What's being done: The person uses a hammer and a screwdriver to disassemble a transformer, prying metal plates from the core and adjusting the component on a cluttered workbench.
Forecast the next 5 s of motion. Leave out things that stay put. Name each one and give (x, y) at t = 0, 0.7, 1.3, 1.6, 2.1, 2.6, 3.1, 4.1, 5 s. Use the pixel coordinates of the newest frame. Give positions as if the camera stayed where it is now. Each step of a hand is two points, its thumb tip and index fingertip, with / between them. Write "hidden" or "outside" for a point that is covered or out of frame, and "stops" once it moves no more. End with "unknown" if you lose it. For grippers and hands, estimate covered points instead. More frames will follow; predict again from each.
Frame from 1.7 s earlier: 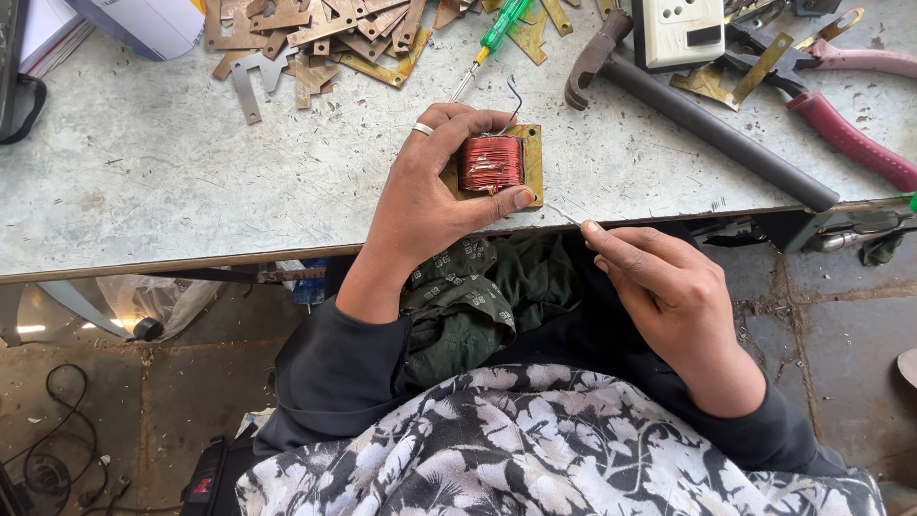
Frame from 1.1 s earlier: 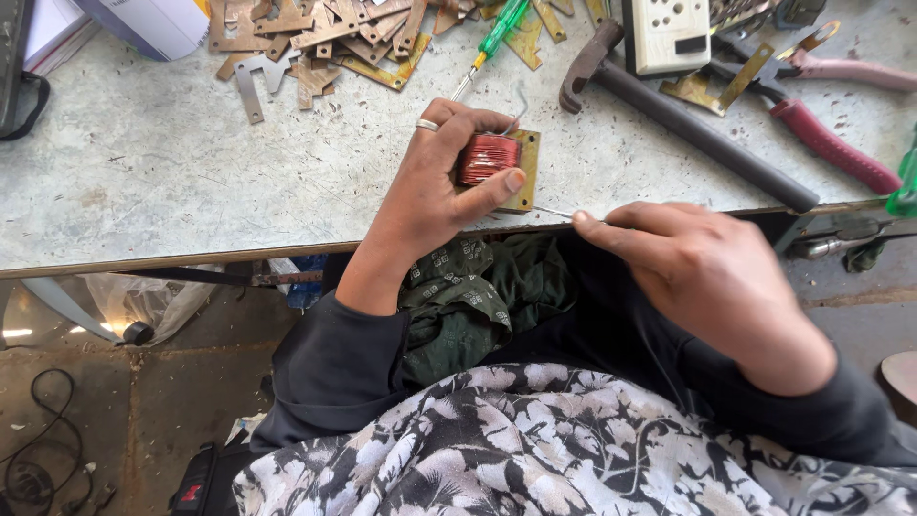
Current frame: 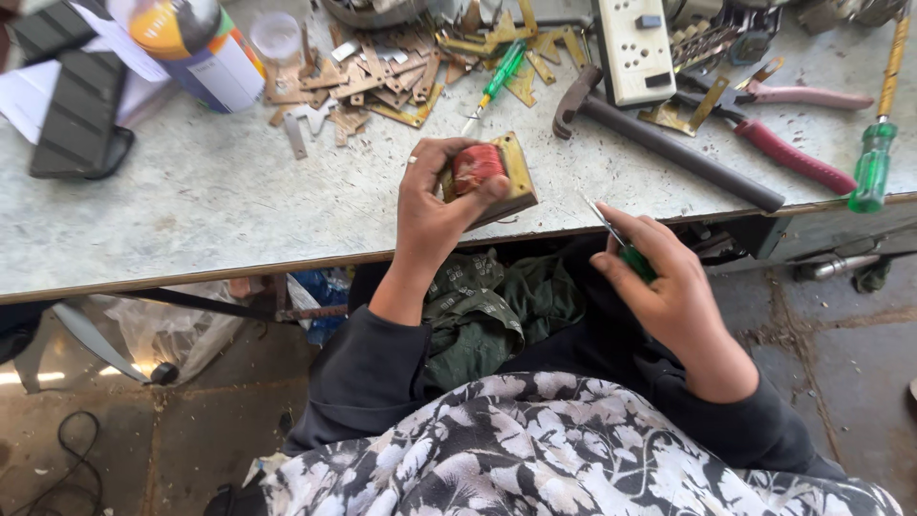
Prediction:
transformer with red copper coil: (487, 178) (505, 178) (506, 152) (510, 179) (514, 210) (527, 211) (541, 211) (546, 206) (529, 204)
short green-handled screwdriver: (623, 245) (550, 175) (577, 170) (589, 168) stops
claw hammer with dark handle: (656, 140) (656, 140) (656, 140) (657, 143) (661, 134) (696, 280) (695, 288) (831, 246) (647, 275)
left hand: (504, 186)/(476, 152) (501, 169)/(483, 151) (517, 196)/(477, 118) (501, 217)/(498, 149) (516, 249)/(512, 165) (531, 262)/(533, 173) (543, 250)/(541, 175) (547, 246)/(547, 173) (526, 240)/(528, 179)
right hand: (598, 264)/(601, 208) (519, 201)/(543, 145) (571, 161)/(567, 121) (619, 150)/(619, 123) (647, 148)/(654, 110) (710, 333)/(717, 269) (770, 334)/(740, 301) (786, 281)/(771, 238) (684, 318)/(657, 263)

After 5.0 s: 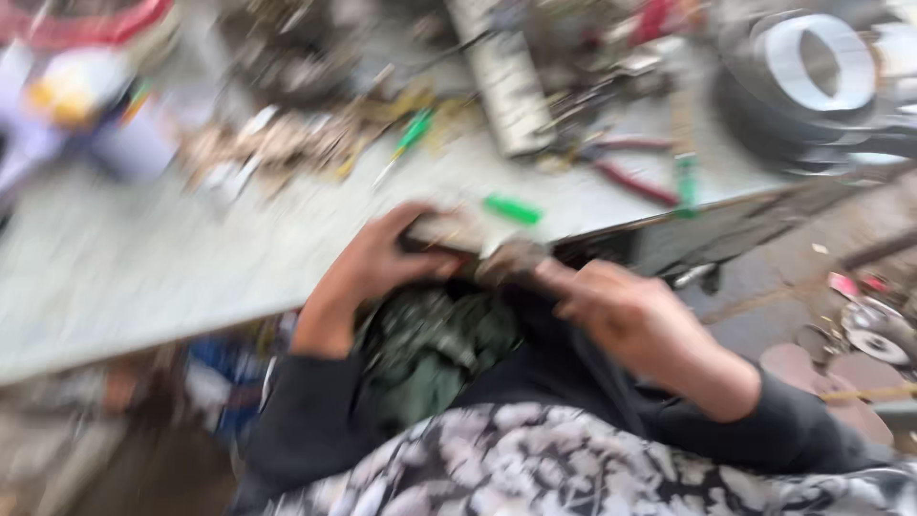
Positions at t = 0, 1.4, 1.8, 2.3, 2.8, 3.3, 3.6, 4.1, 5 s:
transformer with red copper coil: (446, 239) (383, 192) (413, 217) (452, 238) (437, 231) (436, 230) (438, 228) (445, 232) (432, 237)
claw hammer with dark handle: (552, 278) outside outside (737, 97) (588, 234) (554, 257) (540, 284) (534, 293) (656, 240)
left hand: (448, 271)/(442, 218) (421, 211)/(398, 165) (423, 232)/(398, 182) (451, 271)/(438, 206) (464, 266)/(422, 196) (441, 216)/(441, 181) (445, 212)/(438, 182) (454, 215)/(453, 194) (447, 296)/(430, 241)
right hand: (588, 316)/(559, 272) outside outside (735, 92)/(733, 63) (581, 248)/(578, 196) (552, 288)/(554, 229) (541, 305)/(535, 265) (563, 321)/(537, 296) (649, 265)/(663, 208)

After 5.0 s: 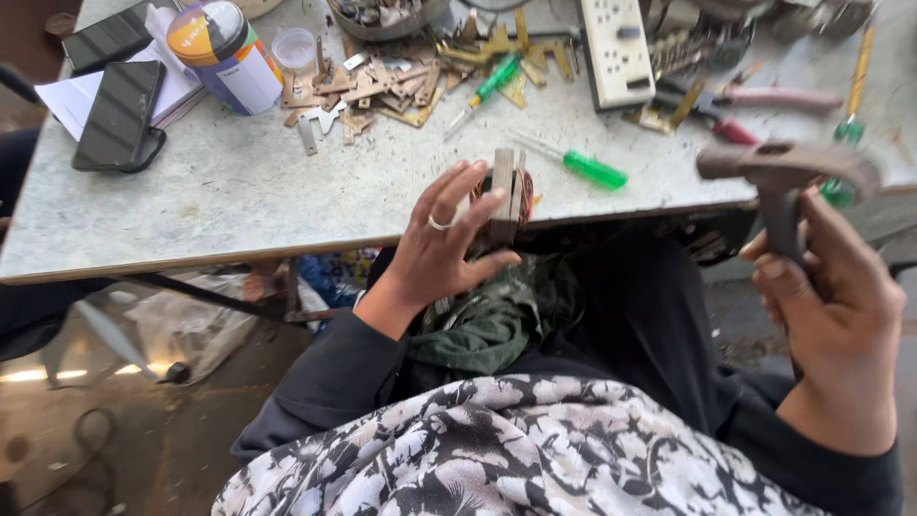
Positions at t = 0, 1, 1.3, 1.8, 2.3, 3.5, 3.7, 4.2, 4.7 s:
transformer with red copper coil: (506, 195) (478, 193) (477, 175) (475, 189) (488, 189) (517, 205) stops
claw hammer with dark handle: (784, 229) (759, 230) (749, 231) (747, 233) (685, 244) (611, 262) (765, 226) (603, 241) (598, 250)
left hand: (515, 259)/(501, 199) (479, 204)/(473, 143) (474, 147)/(487, 129) (483, 154)/(482, 139) (470, 215)/(485, 163) (518, 199)/(522, 175) (518, 196)/(525, 181) (522, 201)/(528, 183) (518, 192)/(524, 174)
right hand: (766, 259)/(805, 189) (733, 264)/(761, 200) (721, 267)/(748, 204) (715, 265)/(735, 205) (666, 272)/(675, 220) (653, 305)/(629, 256) (672, 292)/(655, 259) (647, 289)/(629, 240) (635, 292)/(612, 243)

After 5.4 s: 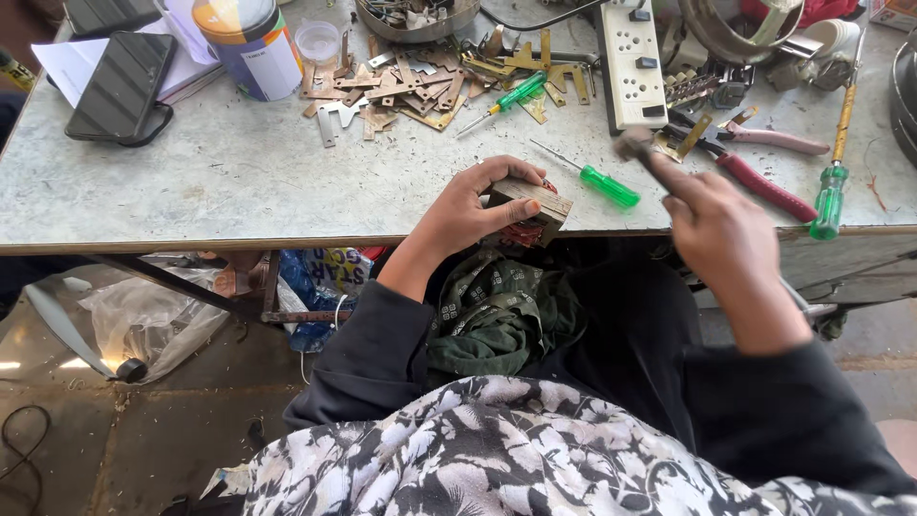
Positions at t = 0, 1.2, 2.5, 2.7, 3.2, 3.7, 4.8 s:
transformer with red copper coil: (530, 211) (517, 184) (497, 199) (500, 195) (503, 189) (513, 189) (522, 186)
short green-handled screwdriver: (590, 176) (605, 210) (671, 242) (739, 228) (579, 272) (672, 339) (553, 241)
left hand: (536, 210)/(534, 186) (534, 183)/(515, 152) (523, 187)/(490, 147) (530, 206)/(482, 147) (527, 210)/(498, 139) (539, 191)/(509, 142) (545, 188)/(535, 147)
right hand: (668, 207)/(656, 161) (604, 219)/(603, 199) (660, 264)/(663, 232) (712, 255)/(712, 223) (598, 298)/(576, 255) (635, 305)/(644, 270) (587, 284)/(576, 244)

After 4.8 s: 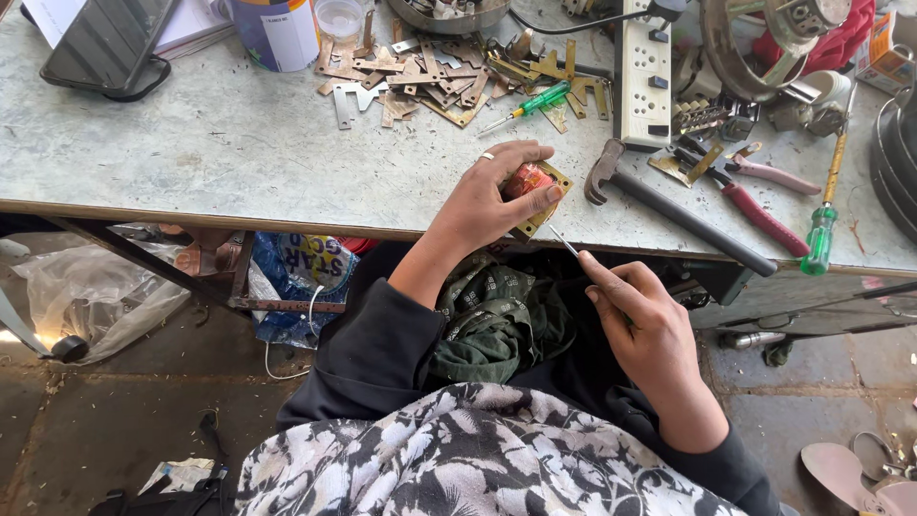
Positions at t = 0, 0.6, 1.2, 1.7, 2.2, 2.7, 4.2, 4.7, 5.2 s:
transformer with red copper coil: (533, 192) (534, 192) (534, 192) (535, 191) (537, 192) (535, 191) (547, 193) (551, 201) (555, 202)
short green-handled screwdriver: (572, 249) (565, 252) (563, 253) (567, 253) (566, 253) (564, 249) (591, 236) (615, 244) (609, 241)
left hand: (558, 197)/(549, 155) (561, 197)/(552, 158) (560, 197)/(553, 158) (562, 195)/(553, 160) (561, 195)/(553, 161) (561, 190)/(554, 164) (565, 235)/(535, 157) (565, 243)/(542, 161) (569, 244)/(548, 159)
right hand: (590, 295)/(584, 255) (585, 295)/(576, 258) (589, 299)/(573, 259) (598, 297)/(579, 258) (596, 298)/(579, 258) (593, 289)/(578, 250) (597, 276)/(589, 237) (628, 294)/(615, 255) (627, 291)/(612, 254)

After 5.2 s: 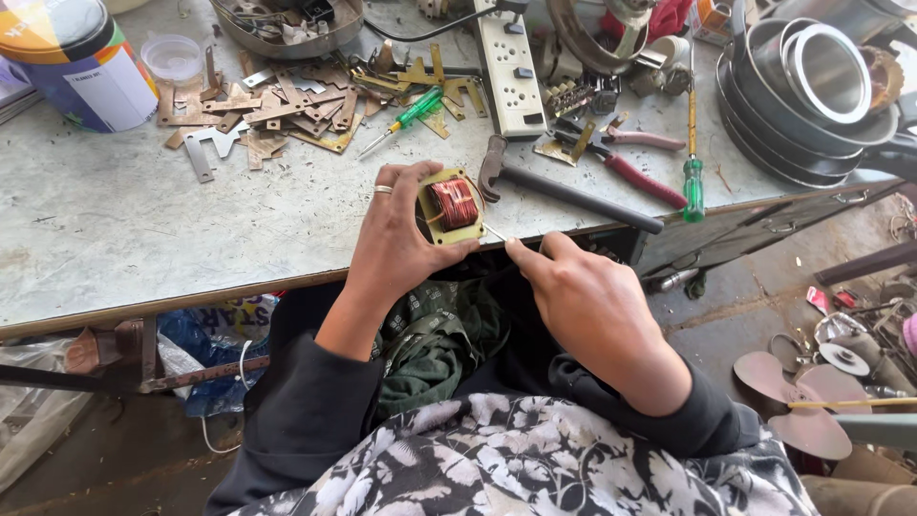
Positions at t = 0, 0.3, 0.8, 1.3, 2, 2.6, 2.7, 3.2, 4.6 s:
transformer with red copper coil: (451, 206) (439, 194) (439, 201) (435, 210) (432, 192) (397, 207) (399, 213) (407, 222) (447, 198)
short green-handled screwdriver: (502, 238) (492, 226) (471, 142) (503, 143) (503, 143) (503, 143) (503, 143) (503, 143) hidden
claw hammer with dark handle: (563, 192) (563, 192) (563, 192) (563, 192) (563, 192) (562, 197) (560, 198) (573, 165) hidden
left hand: (475, 244)/(433, 166) (469, 229)/(417, 163) (461, 236)/(425, 165) (443, 231)/(428, 181) (423, 248)/(429, 190) (381, 209)/(382, 183) (377, 207)/(381, 176) (387, 185)/(402, 167) (444, 177)/(449, 158)
right hand: (535, 278)/(515, 245) (514, 265)/(499, 230) (486, 164)/(477, 150) (452, 185)/(442, 154) (419, 230)/(447, 155) (509, 201)/(526, 166) (512, 199)/(521, 167) (560, 179)/(568, 157) unknown

